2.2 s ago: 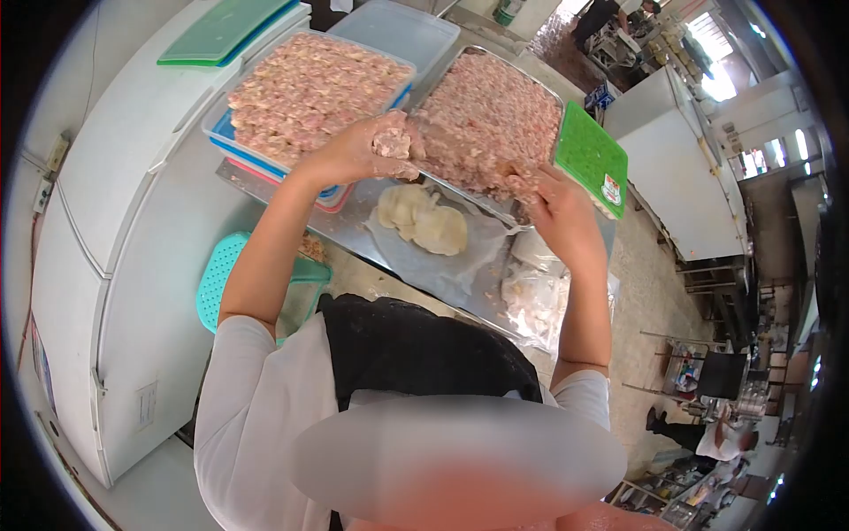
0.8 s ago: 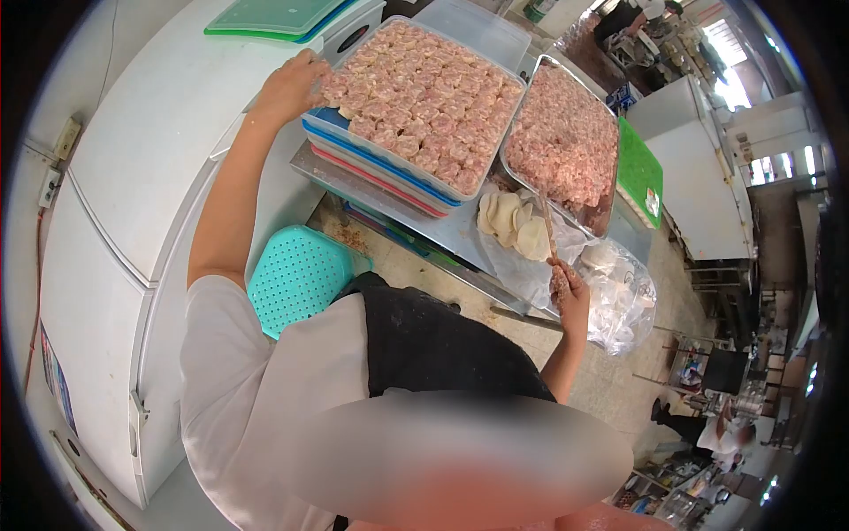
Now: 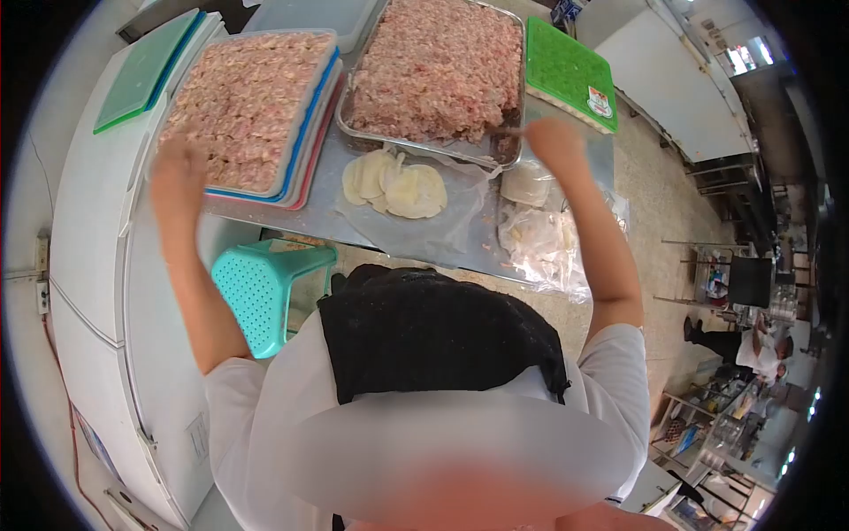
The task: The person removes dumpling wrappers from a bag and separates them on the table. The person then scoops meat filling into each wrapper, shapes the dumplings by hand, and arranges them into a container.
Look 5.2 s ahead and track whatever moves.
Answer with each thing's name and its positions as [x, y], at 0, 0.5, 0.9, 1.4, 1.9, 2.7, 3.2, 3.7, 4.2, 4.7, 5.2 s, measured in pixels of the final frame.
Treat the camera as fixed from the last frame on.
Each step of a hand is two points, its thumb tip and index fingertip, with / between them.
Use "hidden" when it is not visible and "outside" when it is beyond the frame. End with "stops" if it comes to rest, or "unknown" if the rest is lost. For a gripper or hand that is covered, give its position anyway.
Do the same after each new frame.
meat-covered metal spoon: [511, 131] [500, 132] [508, 139] [470, 151] [444, 144] [480, 135] [443, 143] [408, 136] [465, 76] [477, 105] [513, 106]
second dumpling wrapper: hidden hidden hidden hidden hidden hidden [369, 176] [381, 159] [425, 62] [431, 78] [491, 79]
left hand: [198, 149]/[191, 125] [377, 180]/[374, 174] [379, 181]/[370, 170] [406, 212]/[414, 192] [364, 160]/[367, 149] [401, 194]/[408, 176] [368, 179]/[365, 171] [381, 169]/[376, 164] [411, 57]/[426, 54] [379, 50]/[424, 52] [475, 95]/[473, 41]
right hand: [530, 140]/[535, 145] [523, 134]/[524, 138] [527, 134]/[529, 137] [505, 162]/[506, 164] [465, 140]/[471, 144] [502, 139]/[506, 143] [474, 149]/[476, 151] [433, 141]/[439, 146] [480, 104]/[467, 105] [516, 132]/[505, 112] [547, 127]/[532, 123]

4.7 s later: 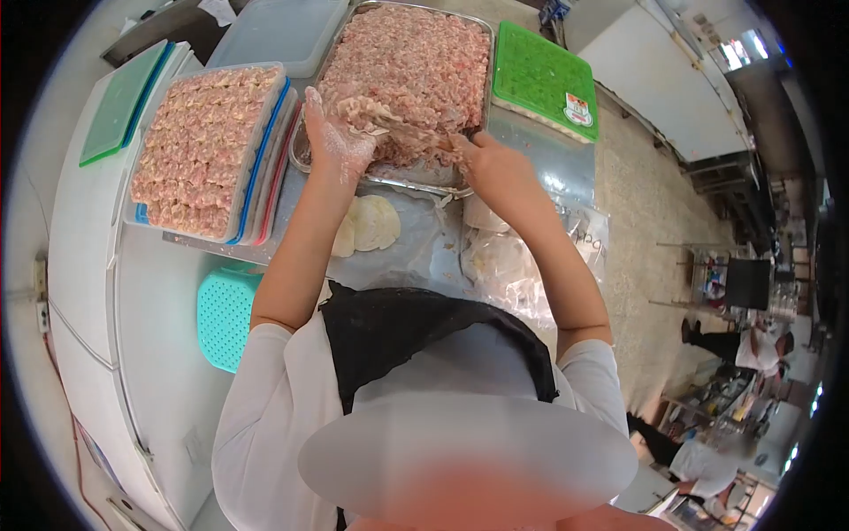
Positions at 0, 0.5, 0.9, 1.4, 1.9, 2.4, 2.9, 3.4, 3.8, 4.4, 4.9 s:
meat-covered metal spoon: [418, 135] [455, 134] [438, 125] [447, 144] [450, 138] [373, 166] [222, 203] [323, 187] [340, 178] [393, 145] [407, 151]
second dumpling wrapper: [358, 117] [407, 119] [381, 129] [392, 137] [359, 142] [279, 176] [137, 227] [119, 217] [126, 209] [133, 213] hidden
third dumpling wrapper: hidden hidden hidden hidden hidden hidden hidden hidden hidden [312, 218] [343, 212]
left hand: [311, 88]/[361, 82] [407, 129]/[401, 69] [392, 137]/[385, 118] [407, 158]/[405, 118] [378, 158]/[363, 129] [318, 183]/[315, 145] [169, 226]/[163, 189] [134, 215]/[125, 189] [135, 208]/[135, 181] [276, 225]/[286, 211] [332, 213]/[332, 204]
right hand: [462, 162]/[449, 140] [494, 155]/[480, 150] [470, 150]/[462, 130] [491, 163]/[480, 145] [494, 152]/[494, 141] [434, 181]/[418, 157] [252, 225]/[253, 202] [343, 233]/[344, 218] [367, 228]/[367, 213] [414, 148]/[421, 147] [422, 151]/[427, 154]

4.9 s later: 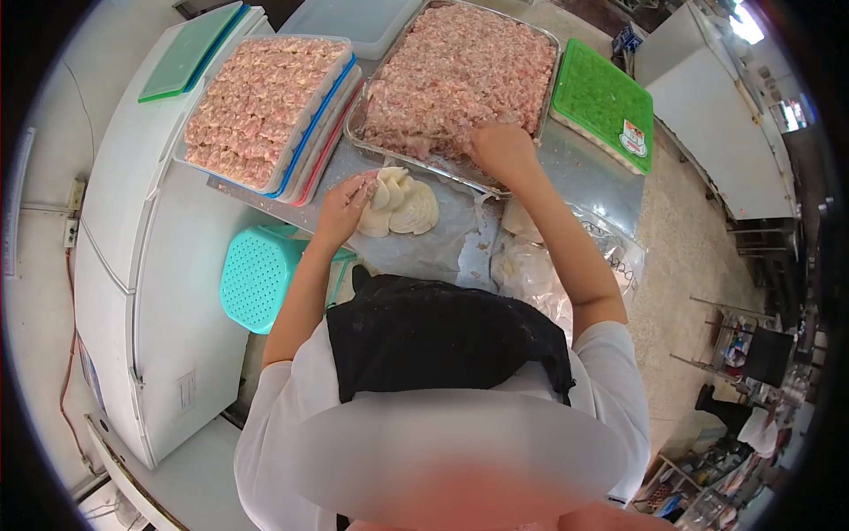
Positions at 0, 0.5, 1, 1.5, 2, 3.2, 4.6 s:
meat-covered metal spoon: [458, 143] [446, 139] [404, 138] [424, 123] [444, 114] [454, 143] [353, 162]
third dumpling wrapper: [385, 189] [369, 174] [361, 171] [379, 104] [392, 94] [412, 123] [189, 144]
left hand: [373, 187]/[375, 179] [348, 163]/[363, 164] [353, 162]/[367, 158] [340, 74]/[379, 72] [364, 58]/[411, 68] [427, 144]/[444, 114] [176, 150]/[180, 120]
right hand: [471, 146]/[477, 150] [465, 142]/[470, 143] [435, 150]/[443, 154] [464, 147]/[465, 143] [493, 148]/[486, 131] [506, 173]/[498, 156] [361, 198]/[369, 183]

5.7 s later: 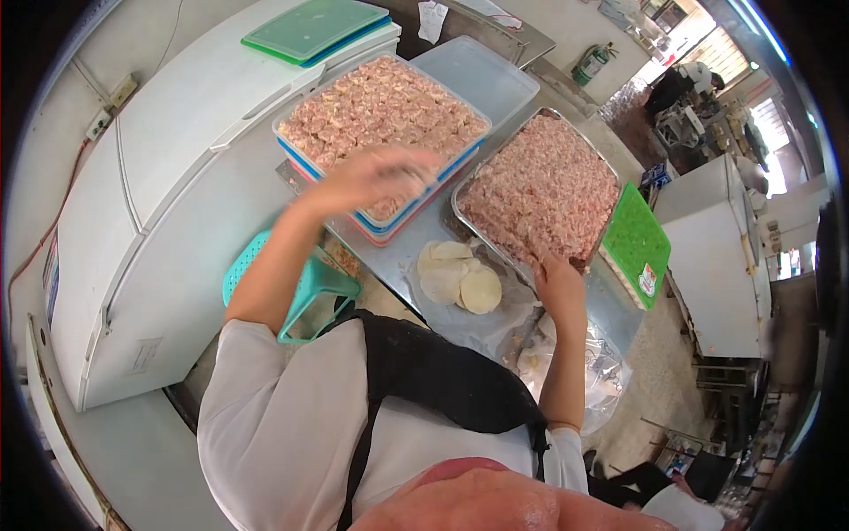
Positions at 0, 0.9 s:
translucent container lid: [314, 27] outside
left hand: [418, 191]/[436, 163] outside
right hand: [541, 264]/[544, 248] [440, 153]/[440, 120]

